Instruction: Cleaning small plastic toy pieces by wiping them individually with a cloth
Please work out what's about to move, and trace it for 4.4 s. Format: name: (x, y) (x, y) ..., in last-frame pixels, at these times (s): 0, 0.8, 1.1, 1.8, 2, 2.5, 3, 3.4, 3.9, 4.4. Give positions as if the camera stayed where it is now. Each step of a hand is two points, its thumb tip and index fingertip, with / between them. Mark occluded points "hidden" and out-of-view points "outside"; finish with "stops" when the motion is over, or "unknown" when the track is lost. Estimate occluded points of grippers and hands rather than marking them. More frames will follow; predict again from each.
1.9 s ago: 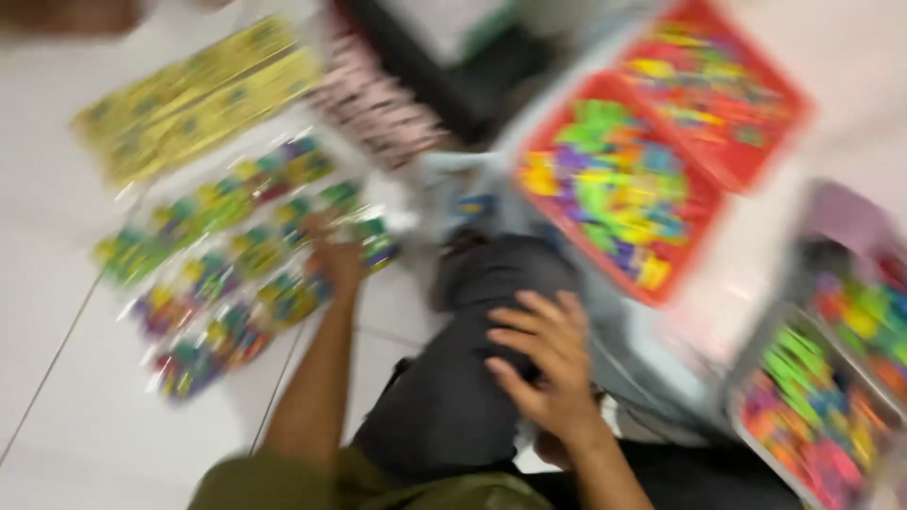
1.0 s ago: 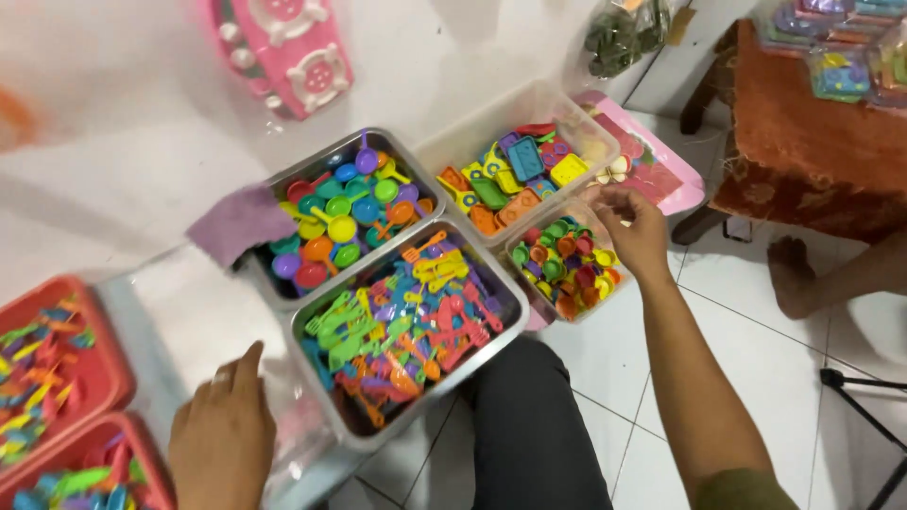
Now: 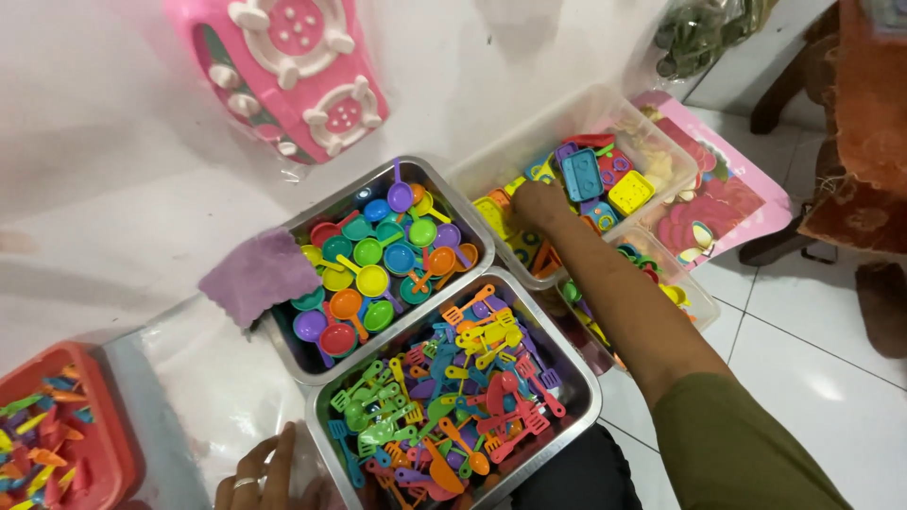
yellow toy stove with blue burners: (496, 213) (370, 337) (284, 386) (274, 380) (280, 380) (299, 378) (303, 431) (330, 442) (282, 394) (238, 416)
purple cloth: (258, 275) (258, 275) (258, 275) (229, 300) (249, 290) (195, 467) outside outside outside outside
left hand: (319, 478)/(290, 431) outside/(220, 426) outside/(102, 448) outside/(108, 452) outside/(121, 444) outside/(130, 423) outside/(177, 426) outside/(187, 428) outside/(167, 417) outside/(69, 472)
right hand: (512, 221)/(527, 214) (356, 430)/(342, 415) outside (280, 327)/(237, 275) (272, 280)/(261, 268) (199, 476)/(170, 458) outside outside/(180, 509) outside outside

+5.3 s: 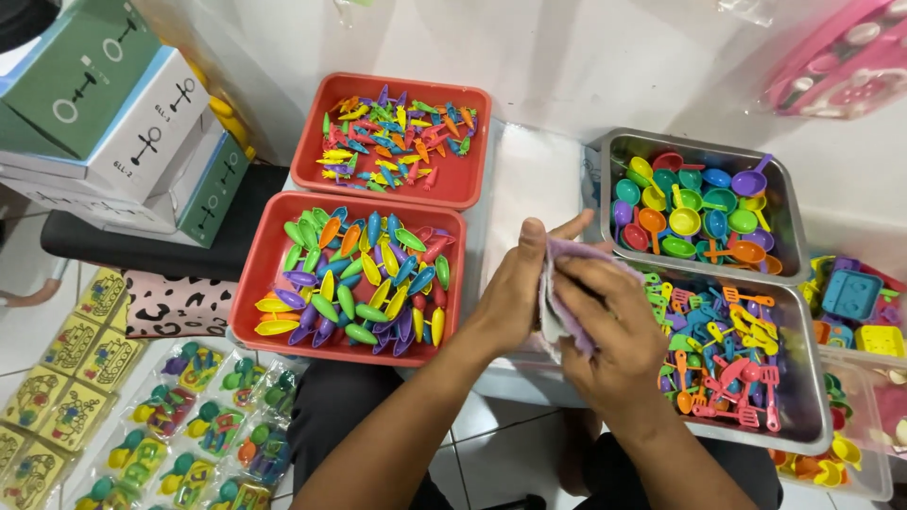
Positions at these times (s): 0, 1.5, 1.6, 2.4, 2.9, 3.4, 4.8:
yellow toy stove with blue burners: hidden (499, 240) (519, 238) (524, 246) (526, 245) (529, 243) (556, 308)
purple cloth: (570, 295) (518, 296) (535, 289) (538, 288) (562, 301) (547, 297) (577, 263)
left hand: (529, 209)/(587, 271) (436, 217)/(527, 194) (469, 233)/(551, 210) (490, 207)/(534, 177) (539, 234)/(565, 205) (494, 220)/(533, 170) (553, 218)/(597, 207)
right hand: (585, 296)/(567, 264) (524, 332)/(509, 287) (532, 323)/(524, 268) (554, 306)/(534, 258) (566, 300)/(545, 272) (559, 302)/(531, 276) (587, 281)/(574, 251)

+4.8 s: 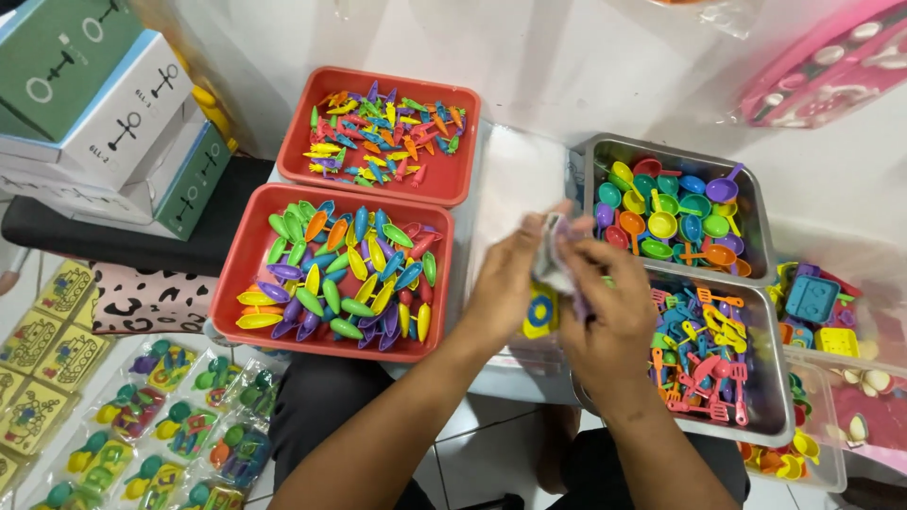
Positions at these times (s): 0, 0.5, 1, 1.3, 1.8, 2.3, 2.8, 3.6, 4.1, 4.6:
yellow toy stove with blue burners: (540, 303) (483, 249) (575, 284) (562, 249) (570, 232) (581, 231) (590, 244) (584, 238) (586, 236) (589, 251)
purple cloth: (561, 259) (516, 304) (631, 288) (633, 290) (573, 300) (606, 279) (646, 273) (610, 276) (607, 275) (623, 267)
left hand: (539, 214)/(581, 205) (426, 196)/(493, 197) (568, 257)/(593, 264) (541, 227)/(571, 220) (538, 233)/(579, 235) (561, 247)/(593, 241) (566, 247)/(575, 228) (562, 252)/(561, 228) (569, 254)/(566, 235) (581, 270)/(577, 253)
right hand: (570, 277)/(558, 247) (519, 301)/(505, 275) (647, 272)/(628, 251) (643, 271)/(643, 252) (561, 281)/(551, 272) (611, 263)/(581, 242) (643, 241)/(638, 233) (613, 270)/(597, 252) (611, 273)/(590, 252) (626, 257)/(610, 234)

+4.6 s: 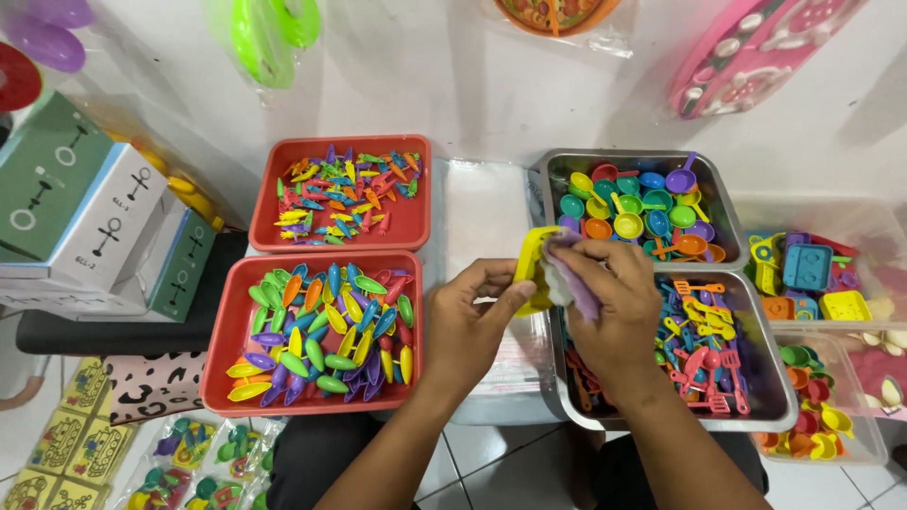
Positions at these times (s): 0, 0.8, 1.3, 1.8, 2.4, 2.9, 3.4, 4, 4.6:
yellow toy stove with blue burners: (536, 266) (539, 265) (537, 272) (530, 281) (527, 257) (527, 256) (533, 253) (533, 241) (523, 242)
purple cloth: (567, 278) (566, 314) (566, 295) (558, 283) (578, 269) (566, 286) (555, 302) (549, 310) (555, 272)
left hand: (531, 286)/(525, 270) (535, 286)/(526, 263) (532, 288)/(528, 265) (528, 295)/(527, 273) (510, 273)/(506, 255) (516, 274)/(506, 256) (527, 287)/(516, 263) (525, 280)/(507, 264) (517, 274)/(504, 255)
right hand: (569, 267)/(548, 249) (560, 288)/(546, 259) (565, 273)/(546, 250) (550, 277)/(541, 269) (579, 271)/(561, 261) (565, 271)/(551, 266) (543, 290)/(534, 286) (551, 306)/(543, 285) (555, 279)/(529, 272)

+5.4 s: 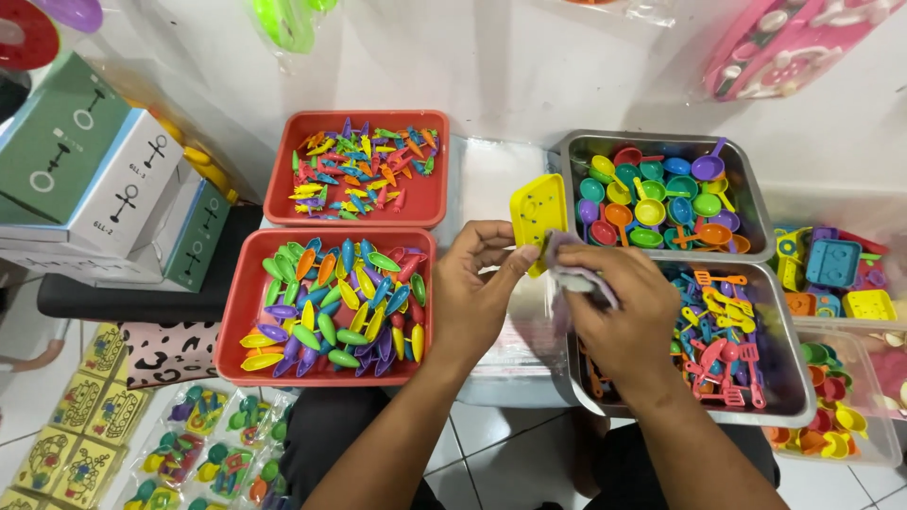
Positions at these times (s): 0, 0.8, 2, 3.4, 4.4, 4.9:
yellow toy stove with blue burners: (539, 221) (546, 225) (521, 266) (510, 282) (516, 272) (520, 287)
purple cloth: (575, 275) (575, 262) (637, 234) (543, 251) (553, 252) (550, 264)
left hand: (532, 248)/(518, 235) (542, 257)/(529, 236) (495, 233)/(520, 201) (490, 234)/(542, 208) (491, 236)/(541, 200) (512, 240)/(558, 215)
right hand: (571, 266)/(557, 263) (571, 266)/(552, 256) (653, 240)/(638, 230) (524, 281)/(520, 251) (547, 267)/(546, 256) (537, 277)/(534, 262)

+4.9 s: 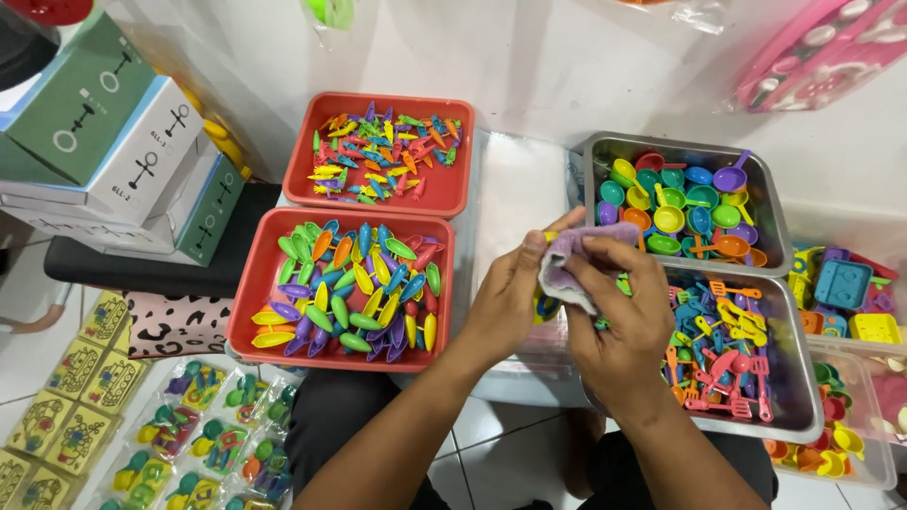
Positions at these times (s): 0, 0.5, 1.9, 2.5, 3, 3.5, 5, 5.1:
yellow toy stove with blue burners: (546, 283) (529, 256) (491, 249) (509, 255) (510, 248) (536, 262) (527, 250) (538, 260)
purple cloth: (578, 262) (569, 254) (537, 287) (547, 278) (527, 294) (566, 290) (614, 258) (649, 258)
left hand: (544, 235)/(589, 213) (487, 218)/(549, 187) (434, 224)/(498, 185) (470, 234)/(520, 198) (461, 237)/(522, 199) (497, 233)/(555, 215) (547, 265)/(537, 227) (543, 253)/(534, 210)
right hand: (564, 274)/(562, 259) (559, 282)/(554, 266) (540, 316)/(533, 280) (552, 311)/(544, 274) (538, 331)/(525, 291) (572, 282)/(565, 264) (641, 282)/(650, 247) (651, 265)/(655, 235)

